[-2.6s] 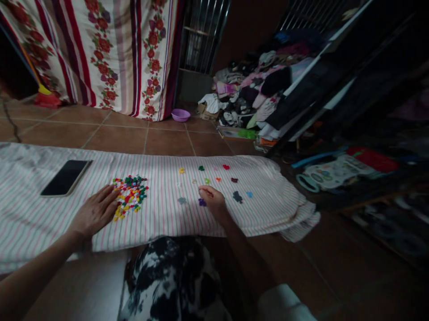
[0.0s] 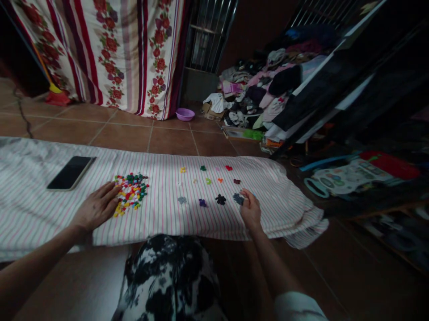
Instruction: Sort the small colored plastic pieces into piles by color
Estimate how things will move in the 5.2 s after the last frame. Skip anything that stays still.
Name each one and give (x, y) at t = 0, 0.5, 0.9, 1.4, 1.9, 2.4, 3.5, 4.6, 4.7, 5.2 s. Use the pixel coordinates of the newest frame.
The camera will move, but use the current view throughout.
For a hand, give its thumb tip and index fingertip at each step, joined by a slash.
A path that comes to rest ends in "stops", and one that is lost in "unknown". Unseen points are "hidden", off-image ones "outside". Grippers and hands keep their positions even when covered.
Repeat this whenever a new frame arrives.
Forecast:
small light gray plastic pieces: hidden hidden hidden hidden hidden hidden (145, 181) (155, 187) (167, 188) (184, 196)
left hand: (115, 203)/(122, 198) (116, 200)/(124, 190) (115, 198)/(123, 189) (112, 196)/(119, 186) (113, 198)/(120, 190) (113, 198)/(120, 191) (116, 198)/(120, 196) (116, 198)/(119, 194) (116, 199)/(119, 196) (115, 200)/(117, 198)
right hand: (246, 200)/(243, 191) (216, 192)/(212, 185) (153, 187)/(147, 188) (147, 201)/(138, 202) (152, 199)/(140, 195) (155, 191)/(146, 188) (146, 183)/(142, 182) (154, 189)/(155, 187) (167, 192)/(165, 189) (187, 199)/(181, 196)

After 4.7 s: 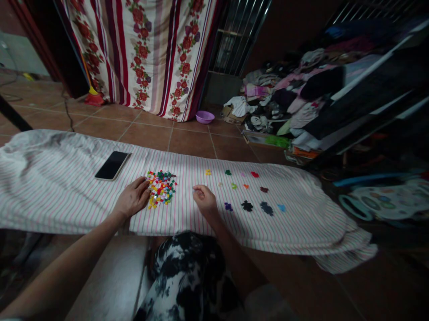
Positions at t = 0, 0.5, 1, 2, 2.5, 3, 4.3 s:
small light gray plastic pieces: (195, 189) (210, 198) (209, 198) (207, 200) hidden hidden hidden
left hand: (149, 193)/(151, 191) (148, 194)/(149, 193) (146, 195)/(148, 195) (147, 197)/(151, 190) (145, 197)/(147, 185) (138, 202)/(137, 194) (155, 197)/(157, 183)
right hand: (195, 193)/(193, 190) (214, 202)/(207, 198) (214, 206)/(206, 198) (213, 206)/(204, 199) (213, 205)/(203, 200) (212, 203)/(204, 197) (215, 202)/(207, 199)

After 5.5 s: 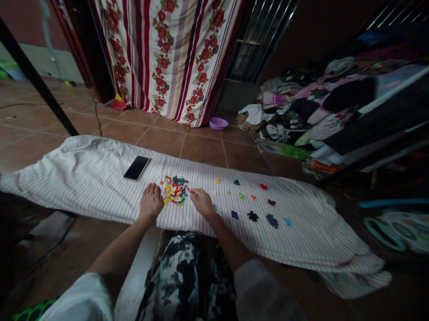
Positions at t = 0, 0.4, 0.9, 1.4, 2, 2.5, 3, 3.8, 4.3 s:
small dark gray plastic pieces: hidden hidden hidden (176, 181) (175, 178) (175, 179) (179, 185) (215, 207) (252, 225)
right hand: (192, 195)/(187, 192) (182, 204)/(177, 200) (181, 188)/(176, 187) (177, 183)/(175, 184) (176, 183)/(173, 183) (177, 184)/(174, 185) (181, 188)/(179, 186) (218, 209)/(213, 205) (254, 230)/(250, 225)

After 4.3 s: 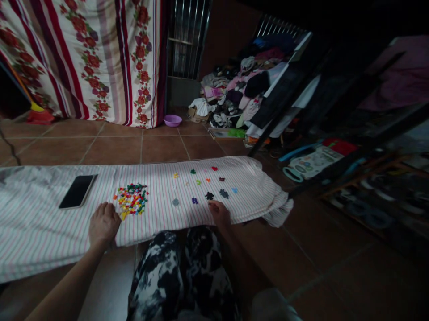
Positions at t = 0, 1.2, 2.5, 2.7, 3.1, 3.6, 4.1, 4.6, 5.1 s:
small dark gray plastic pieces: (209, 203) (229, 194) (230, 195) hidden hidden hidden hidden hidden hidden
right hand: (211, 206)/(208, 203) (233, 197)/(227, 194) (233, 198)/(228, 194) (233, 196)/(230, 192) (210, 183)/(208, 181) (155, 193)/(151, 193) (144, 190)/(141, 190) (137, 188)/(134, 189) (134, 191)/(130, 193)

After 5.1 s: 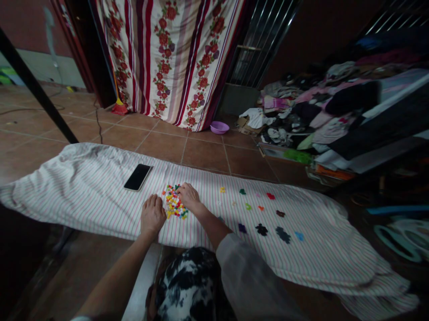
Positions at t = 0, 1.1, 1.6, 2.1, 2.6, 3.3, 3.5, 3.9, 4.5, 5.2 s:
small dark gray plastic pieces: (178, 190) (220, 208) (284, 239) (287, 242) (286, 244) (284, 243) hidden hidden hidden hidden
right hand: (180, 194)/(176, 194) (219, 211)/(216, 208) (288, 247)/(282, 239) (293, 249)/(289, 242) (288, 248)/(287, 244) (287, 245)/(285, 245) (289, 247)/(285, 243) (282, 237)/(279, 231) (197, 216)/(191, 213) (189, 210)/(185, 209)

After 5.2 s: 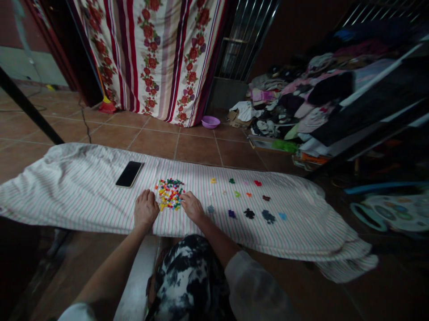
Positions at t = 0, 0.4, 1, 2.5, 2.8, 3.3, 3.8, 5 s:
small light blue plastic piece: (181, 196) (182, 197) (202, 207) (283, 216) stops
right hand: (182, 202)/(178, 201) (183, 202)/(181, 201) (204, 212)/(201, 208) (282, 220)/(281, 215) (287, 222)/(285, 218) (276, 228)/(270, 223) (271, 225)/(269, 225) (181, 188)/(176, 188)

